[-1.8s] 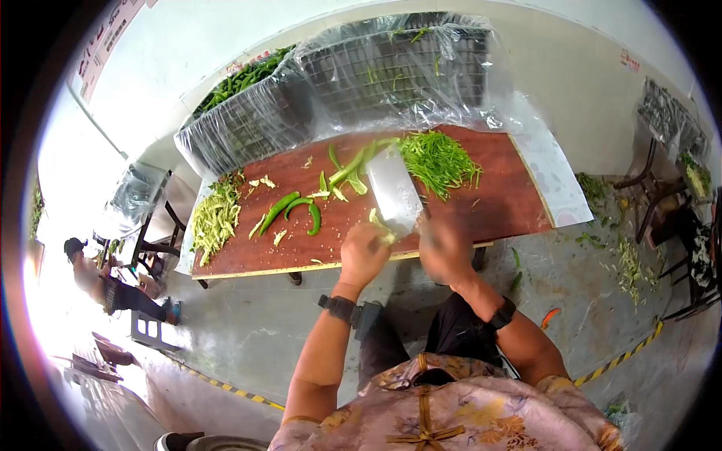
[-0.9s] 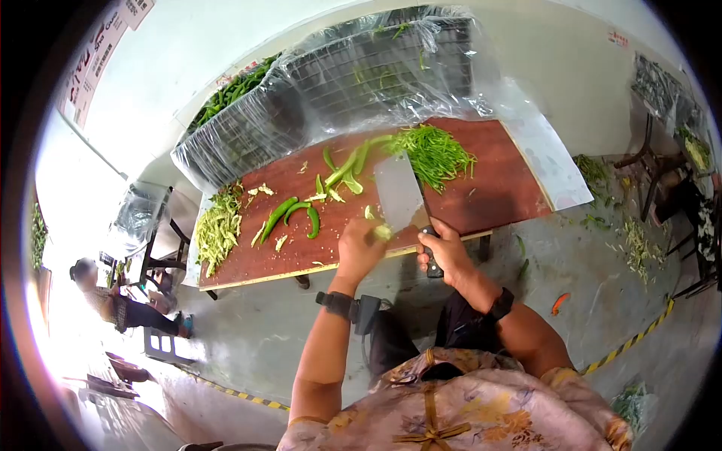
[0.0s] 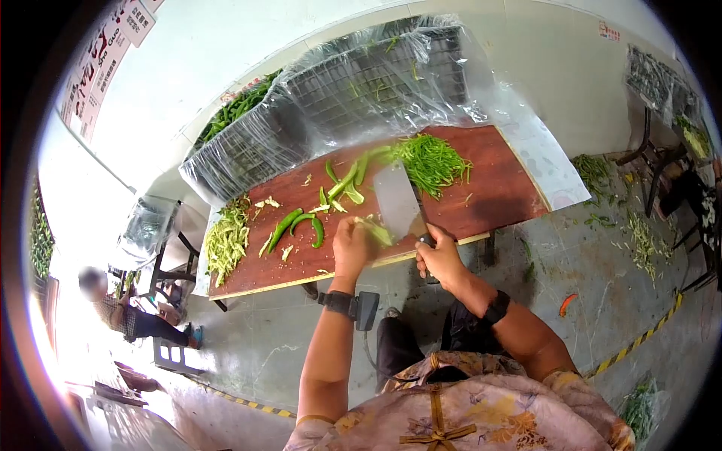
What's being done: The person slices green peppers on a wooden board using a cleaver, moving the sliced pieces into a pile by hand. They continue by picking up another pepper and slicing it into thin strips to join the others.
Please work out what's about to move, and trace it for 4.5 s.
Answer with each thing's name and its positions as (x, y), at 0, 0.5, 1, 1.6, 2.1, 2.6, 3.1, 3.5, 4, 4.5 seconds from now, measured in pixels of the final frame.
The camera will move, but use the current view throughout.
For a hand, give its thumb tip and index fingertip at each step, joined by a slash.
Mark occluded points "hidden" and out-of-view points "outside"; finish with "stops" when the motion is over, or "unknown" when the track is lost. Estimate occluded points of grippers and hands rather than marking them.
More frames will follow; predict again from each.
steel cleaver: (399, 203) (398, 203) (393, 202) (390, 209) (395, 243) (400, 242) (392, 241) (385, 236) (366, 233) (394, 228)
split green pepper piece: (380, 233) (376, 232) (376, 232) (372, 231) (357, 234) (356, 236) (354, 238) (354, 237) (358, 241) (362, 245)
pale pepper core strip: (363, 222) (329, 221) (319, 209) stops
left hand: (359, 221)/(361, 219) (318, 216)/(325, 218) (337, 229)/(340, 211) (370, 245)/(363, 247) (370, 256)/(368, 253) (370, 254)/(368, 248) (368, 255)/(366, 250) (369, 253)/(367, 248) (368, 255)/(367, 253) (351, 238)/(354, 227)
right hand: (415, 243)/(418, 219) (415, 243)/(417, 219) (415, 242)/(417, 219) (444, 261)/(433, 229) (453, 281)/(429, 262) (445, 291)/(422, 268) (442, 286)/(414, 265) (422, 272)/(420, 263) (410, 267)/(388, 254) (442, 273)/(424, 249)

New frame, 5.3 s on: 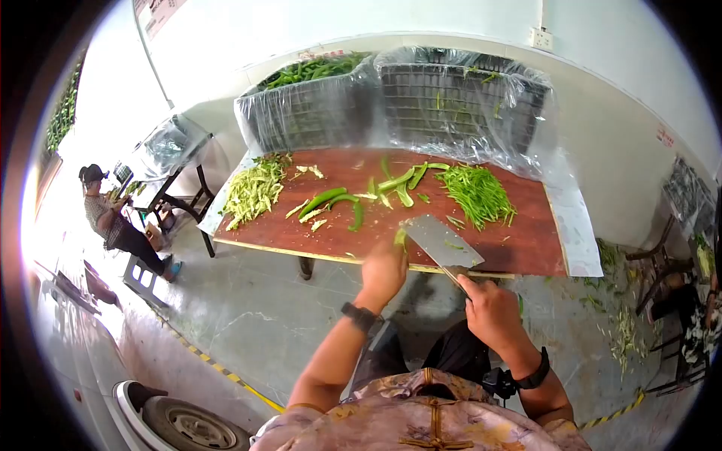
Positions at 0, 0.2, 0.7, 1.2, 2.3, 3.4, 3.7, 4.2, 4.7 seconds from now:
steel cleaver: (444, 244) (442, 244) (438, 250) (432, 247) (425, 244) (438, 230) (442, 247) (443, 246) (456, 252)
split green pepper piece: (400, 237) (396, 233) (395, 234) (394, 233) (391, 229) (395, 232) (395, 239) (395, 239) (395, 197)
left hand: (404, 253)/(403, 246) (405, 248)/(401, 247) (405, 254)/(400, 252) (404, 255)/(401, 250) (399, 256)/(397, 257) (401, 244)/(396, 239) (387, 223)/(385, 216) (363, 201)/(362, 199) (385, 189)/(381, 182)
right hand: (469, 301)/(462, 277) (469, 300)/(462, 275) (464, 307)/(451, 283) (454, 308)/(441, 283) (451, 296)/(435, 273) (465, 284)/(457, 260) (474, 299)/(464, 281) (475, 301)/(464, 283) (490, 309)/(479, 291)

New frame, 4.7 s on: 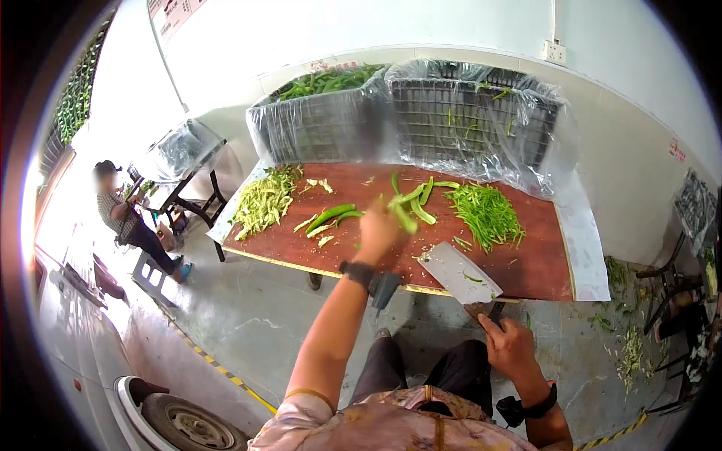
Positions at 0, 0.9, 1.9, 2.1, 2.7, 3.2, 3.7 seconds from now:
steel cleaver: (460, 275) (460, 272) (453, 225) (451, 229) (444, 232) (445, 231) (439, 228)
split green pepper piece: hidden (397, 245) (429, 272) (423, 268) stops
left hand: (393, 208)/(389, 200) (385, 249)/(387, 242) (421, 283)/(429, 272) (426, 287)/(431, 274) stops
right hand: (491, 334)/(482, 315) (486, 330)/(489, 305) (457, 282)/(453, 279) (457, 287)/(453, 287) (455, 293)/(451, 287) (456, 290)/(453, 282) (454, 286)/(448, 283)

